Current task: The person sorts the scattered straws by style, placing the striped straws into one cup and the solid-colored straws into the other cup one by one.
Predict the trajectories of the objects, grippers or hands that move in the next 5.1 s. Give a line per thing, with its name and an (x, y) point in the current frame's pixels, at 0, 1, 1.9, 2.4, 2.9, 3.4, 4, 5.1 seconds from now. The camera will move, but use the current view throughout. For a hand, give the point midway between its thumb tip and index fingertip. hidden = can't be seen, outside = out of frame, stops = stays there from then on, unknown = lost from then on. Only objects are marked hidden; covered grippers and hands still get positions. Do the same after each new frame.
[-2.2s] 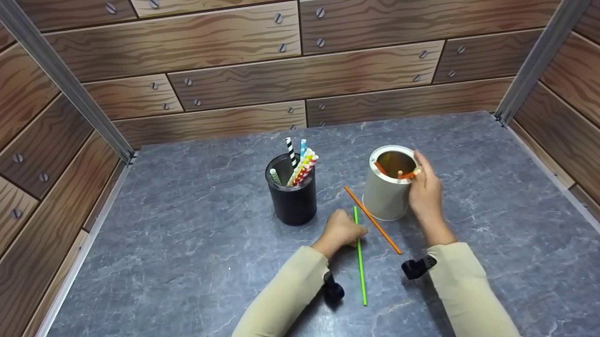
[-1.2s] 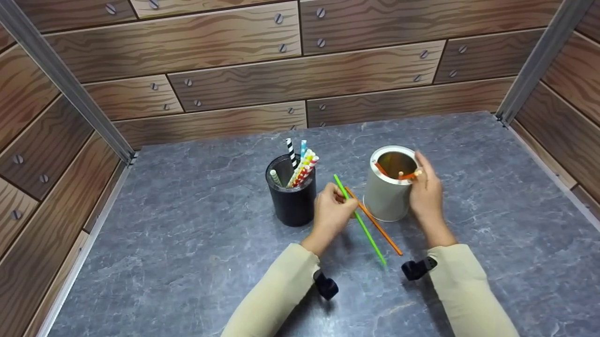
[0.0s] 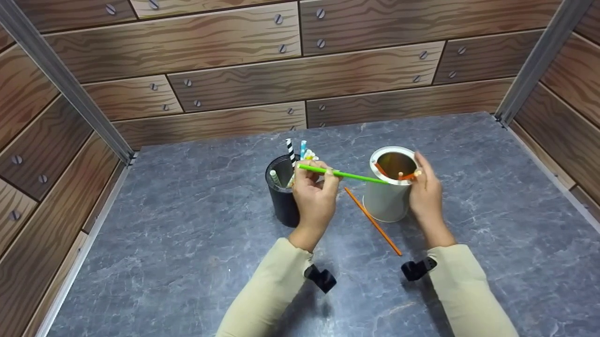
solid green straw: (343, 175) (354, 173) (383, 178) (410, 173) stops
solid orange straw: (373, 221) (373, 221) (373, 221) (373, 221) (373, 221) (373, 221) (373, 221) (360, 233)
left hand: (335, 175) (347, 177) (351, 178) (351, 182) (357, 205) (360, 216) stops

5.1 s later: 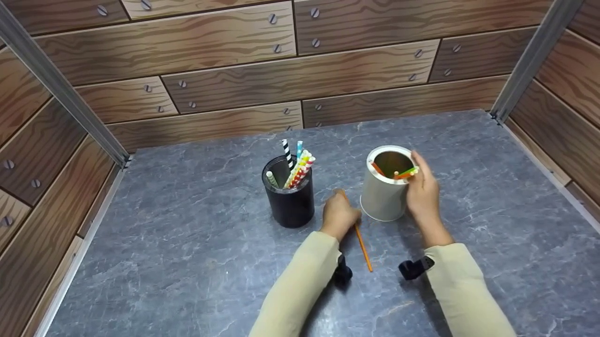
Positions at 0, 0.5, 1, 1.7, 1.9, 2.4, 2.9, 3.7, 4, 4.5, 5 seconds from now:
solid orange straw: (358, 233) (353, 235) (345, 234) (348, 221) (348, 213) (349, 187) (349, 164) (358, 158) (365, 165) (374, 171) hidden
left hand: (359, 212) (361, 214) (357, 212) (354, 197) (354, 189) (352, 171) (348, 155) (354, 156) (357, 161) (359, 164) (359, 169)

